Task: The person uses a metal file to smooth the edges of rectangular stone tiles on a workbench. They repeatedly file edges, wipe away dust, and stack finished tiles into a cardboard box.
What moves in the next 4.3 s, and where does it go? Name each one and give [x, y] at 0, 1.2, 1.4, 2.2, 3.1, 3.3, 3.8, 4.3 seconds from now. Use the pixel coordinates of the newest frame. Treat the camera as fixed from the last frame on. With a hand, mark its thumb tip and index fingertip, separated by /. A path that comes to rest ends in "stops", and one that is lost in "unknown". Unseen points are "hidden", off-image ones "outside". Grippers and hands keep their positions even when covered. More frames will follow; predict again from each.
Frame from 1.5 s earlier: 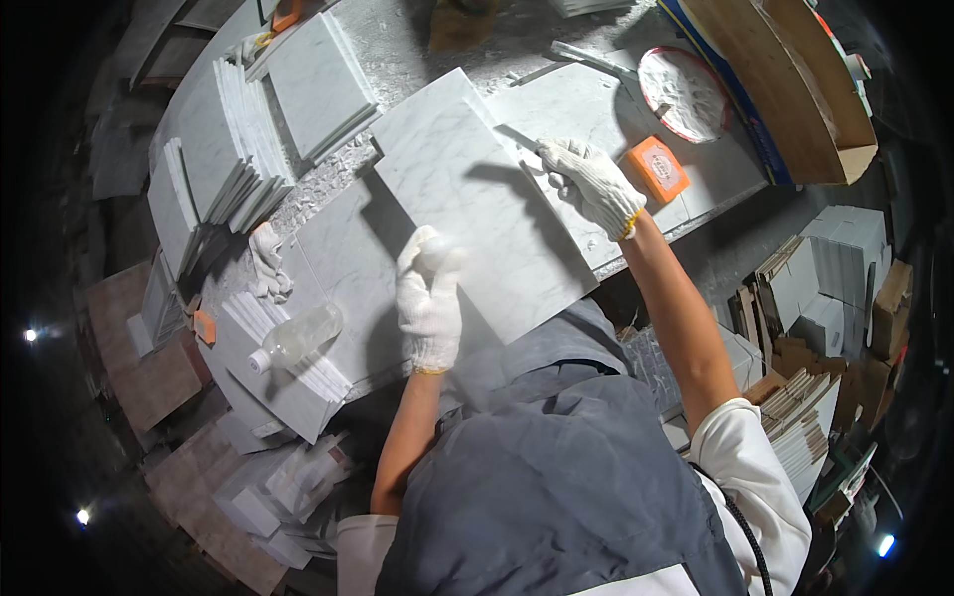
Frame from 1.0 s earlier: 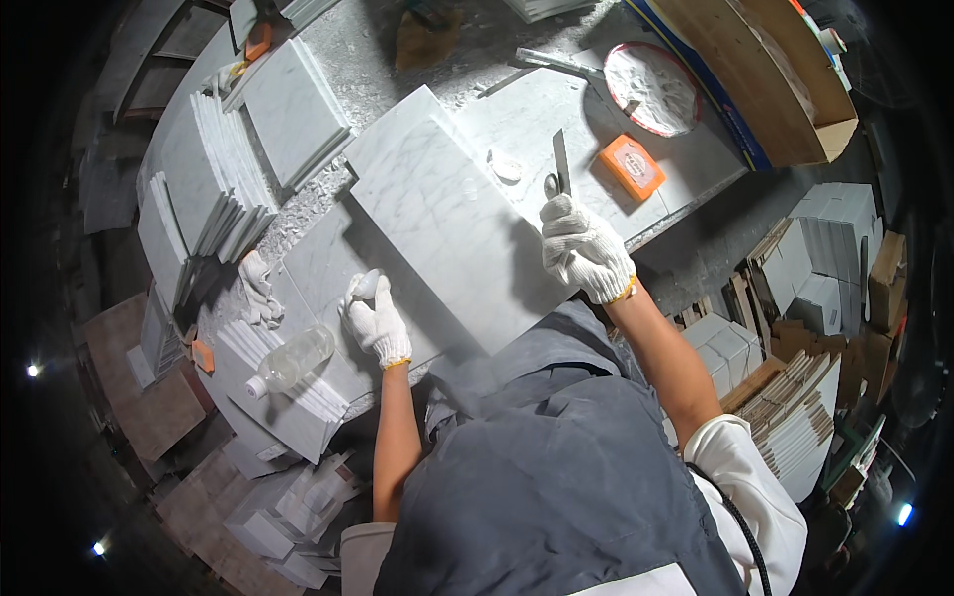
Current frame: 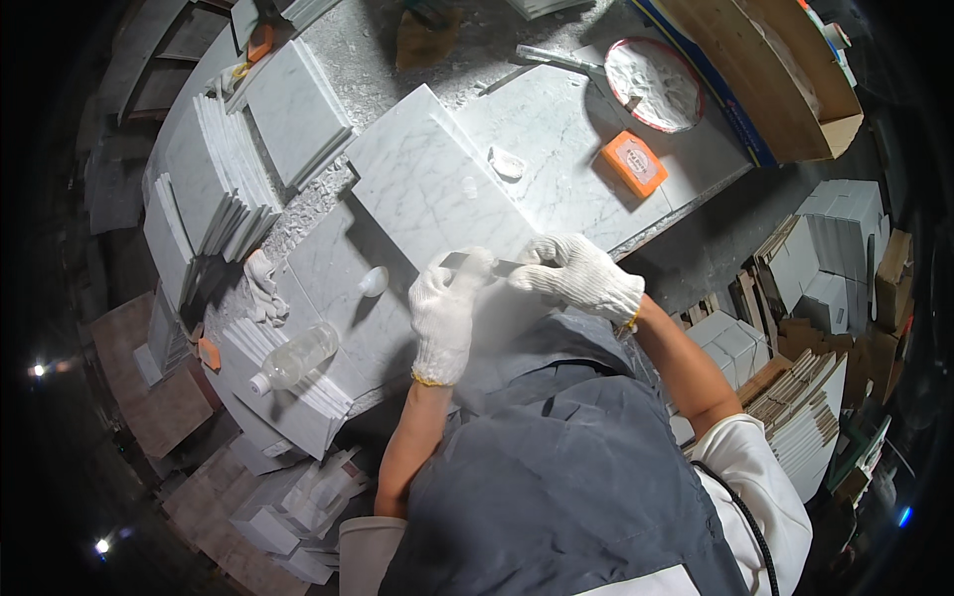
small white glue bottle: [374, 282] [374, 282] [374, 282] [405, 236] [442, 213] stops
flat metal blade: [484, 265] [469, 189] [464, 178] [564, 199] [535, 204] stops
left hand: [474, 255]/[469, 256] [400, 309]/[378, 312] [394, 293]/[359, 300] [420, 240]/[393, 220] [430, 214]/[427, 194] stops
right hand: [508, 282]/[530, 282] [494, 183]/[498, 181] [489, 173]/[496, 172] [565, 215]/[558, 219] [546, 230]/[547, 217] stops

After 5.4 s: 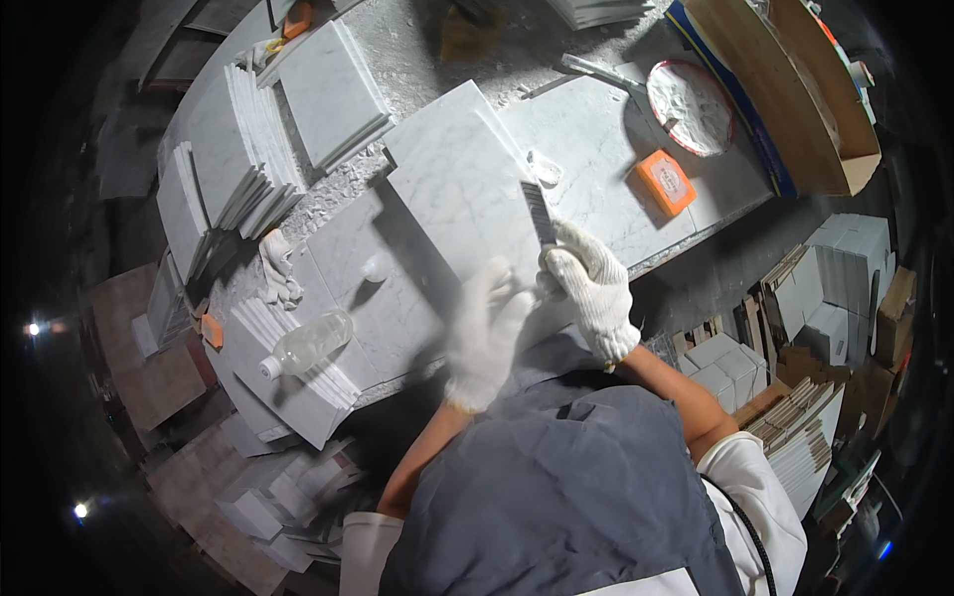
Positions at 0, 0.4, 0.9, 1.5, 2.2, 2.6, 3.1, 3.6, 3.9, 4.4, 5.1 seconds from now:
flat metal blade: [538, 213] [517, 228] [644, 228] [644, 251] [640, 245] [641, 241] [637, 246] [638, 244] [644, 243] [657, 257] [652, 243]
flat metal scraper blade: [671, 124] [671, 124] [700, 123] [654, 242] [646, 239] [632, 253] [635, 235] [636, 233] [647, 217] [687, 219] [673, 223]
left hand: [522, 302]/[501, 276] [548, 250]/[550, 255] [642, 263]/[643, 259] [644, 269]/[642, 270] [638, 265]/[634, 271] [638, 266]/[634, 274] [633, 263]/[631, 268] [634, 262]/[633, 268] [640, 263]/[638, 268] [642, 279]/[634, 272] [632, 256]/[624, 262]
right hand: [551, 252]/[550, 228] [633, 215]/[622, 195] [721, 129]/[719, 116] [666, 263]/[665, 243] [658, 266]/[652, 244] [652, 277]/[644, 260] [652, 259]/[644, 236] [654, 254]/[649, 230] [657, 250]/[652, 232] [693, 253]/[692, 228] [666, 257]/[664, 234]

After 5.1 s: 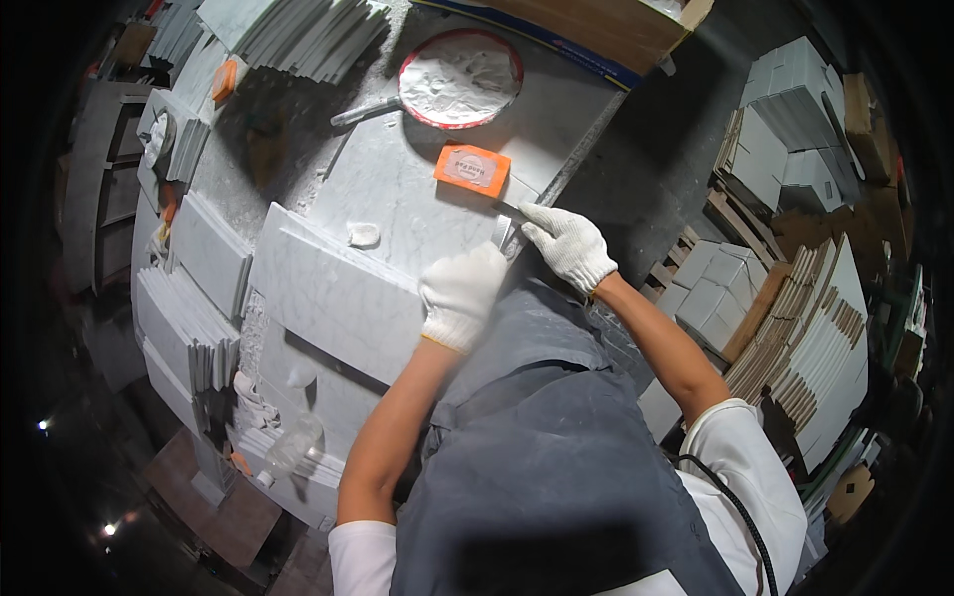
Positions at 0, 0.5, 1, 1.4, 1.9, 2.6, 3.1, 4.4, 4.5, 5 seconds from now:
flat metal blade: [502, 234] [503, 235] [502, 231] [471, 215] [511, 235] [430, 124] hidden hidden hidden hidden
flat metal scraper blade: [516, 200] [512, 209] [505, 227] [533, 199] [509, 193] [547, 194] [547, 186] [359, 226] [342, 233] [328, 258]
left hand: [486, 259]/[482, 269] [491, 267]/[482, 270] [492, 262]/[479, 268] [471, 245]/[462, 236] [481, 243]/[477, 231] [420, 139]/[412, 141] [411, 255]/[333, 222] [477, 345]/[462, 305] [457, 344]/[437, 311] [443, 339]/[435, 318]
right hand: [523, 239]/[513, 216] [527, 231]/[522, 211] [522, 242]/[514, 222] [544, 224]/[539, 203] [532, 219]/[519, 180] [565, 199]/[540, 184] [557, 200]/[545, 182] [393, 238]/[370, 212] [383, 238]/[353, 221] [350, 242]/[333, 242]

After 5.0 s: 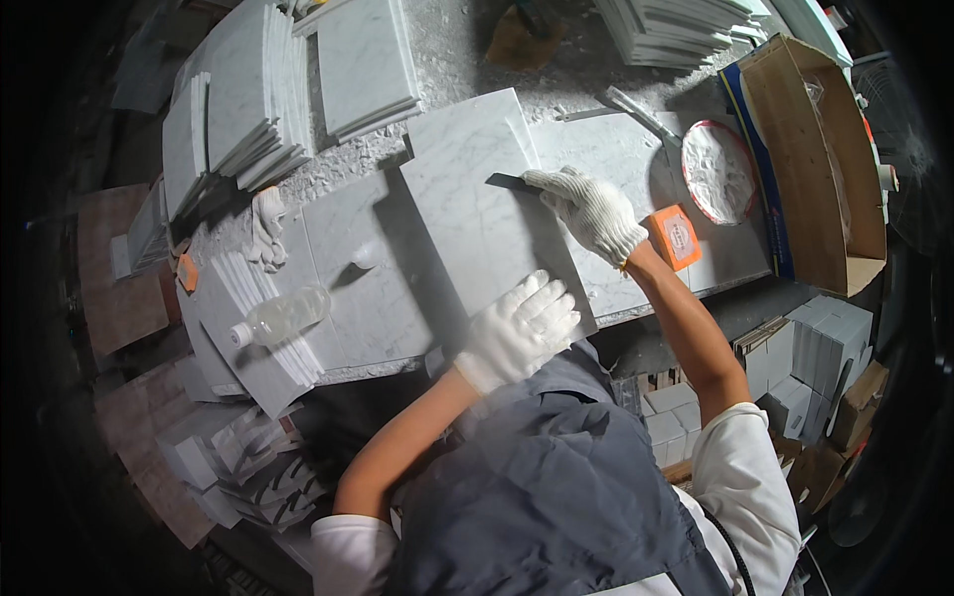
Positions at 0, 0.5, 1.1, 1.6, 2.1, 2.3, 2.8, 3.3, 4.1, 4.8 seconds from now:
flat metal scraper blade: [510, 182] [504, 209] [499, 177] [650, 240] [638, 242] [678, 235] [749, 224] [728, 204] [744, 217] [744, 217]
small folded piece of white sandpaper: [560, 196] [560, 196] [560, 196] [560, 196] [560, 196] [560, 196] [560, 196] [562, 196] [564, 196] [576, 211]
left hand: [560, 338]/[571, 318] [555, 333]/[573, 319] [554, 332]/[575, 315] [561, 284]/[557, 246] [542, 256]/[549, 212] [555, 279]/[552, 233] [600, 338]/[600, 325] [588, 239]/[579, 220] [528, 223]/[519, 194] [525, 271]/[521, 232]
right hand: [546, 191]/[529, 174] [551, 222]/[529, 207] [543, 189]/[520, 175] [657, 271]/[660, 245] [646, 273]/[652, 247] [675, 272]/[682, 248] [765, 238]/[768, 225] [745, 219]/[753, 206] [585, 215]/[597, 197] [602, 222]/[604, 189]

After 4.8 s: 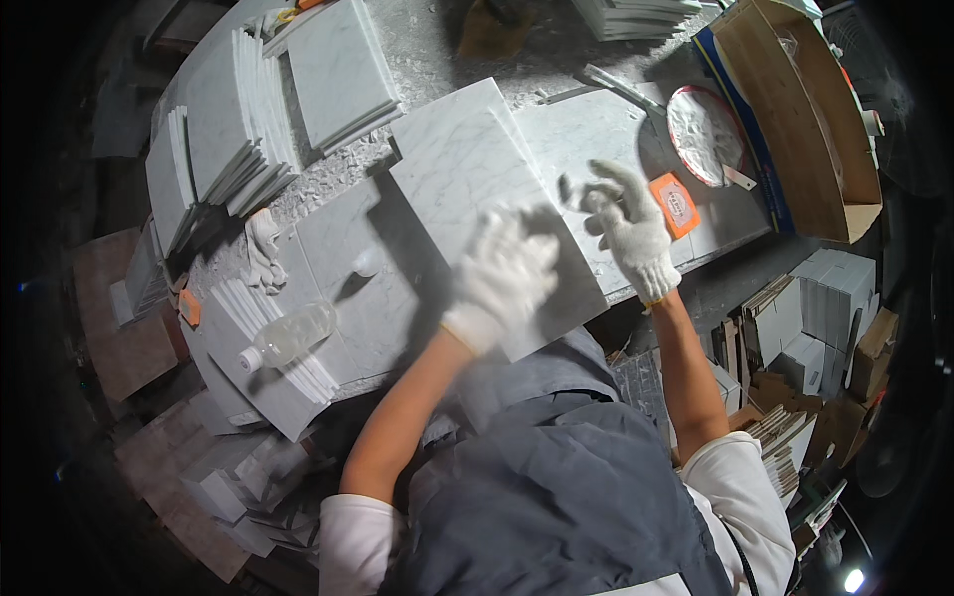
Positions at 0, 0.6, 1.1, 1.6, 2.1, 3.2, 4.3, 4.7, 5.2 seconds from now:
white marble tile with fine veins: [492, 223] [492, 223] [492, 223] [492, 223] [481, 235] [152, 228] [166, 182] stops
small folded piece of white sandpaper: [571, 191] [520, 211] [603, 198] [590, 155] stops
left hand: [528, 258]/[518, 219] [532, 331]/[536, 299] [498, 248]/[488, 205] [469, 311]/[463, 301] [482, 287]/[454, 300] [142, 258]/[150, 251] [85, 360]/[80, 340] [407, 412]/[389, 376] [473, 151]/[460, 104]
right hand: [598, 199]/[596, 166] [539, 208]/[538, 210] [617, 203]/[614, 197] [589, 243]/[585, 213] [548, 304]/[554, 270] [513, 201]/[513, 172] [466, 252]/[459, 217] [446, 175]/[445, 129] [649, 280]/[646, 259]

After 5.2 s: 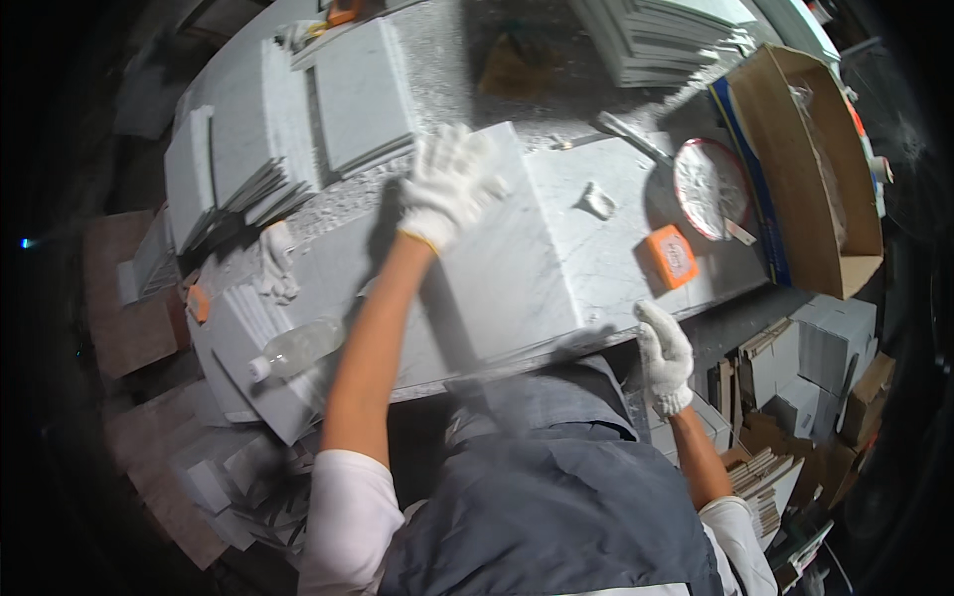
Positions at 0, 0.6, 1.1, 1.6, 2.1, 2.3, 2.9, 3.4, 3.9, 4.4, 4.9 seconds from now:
white marble tile with diagonal streaks: [492, 246] [492, 246] [492, 246] [492, 247] [500, 253] [508, 258] [753, 191] outside outside outside outside
left hand: [486, 188]/[477, 142] [476, 370]/[479, 352] [455, 350]/[447, 330] [479, 316]/[438, 300] [482, 310]/[484, 307] [495, 314]/[502, 309] [604, 316]/[608, 300] [496, 237]/[485, 208] [503, 235]/[495, 217] [513, 228]/[500, 201] [481, 155]/[457, 118]
right hand: [643, 327]/[641, 306] [619, 314]/[611, 311] [594, 336]/[592, 322] [557, 339]/[569, 304] [560, 384]/[557, 369] [566, 348]/[543, 350] [802, 322]/[790, 314] [816, 28]/[804, 26] outside outside [849, 56]/[810, 25]

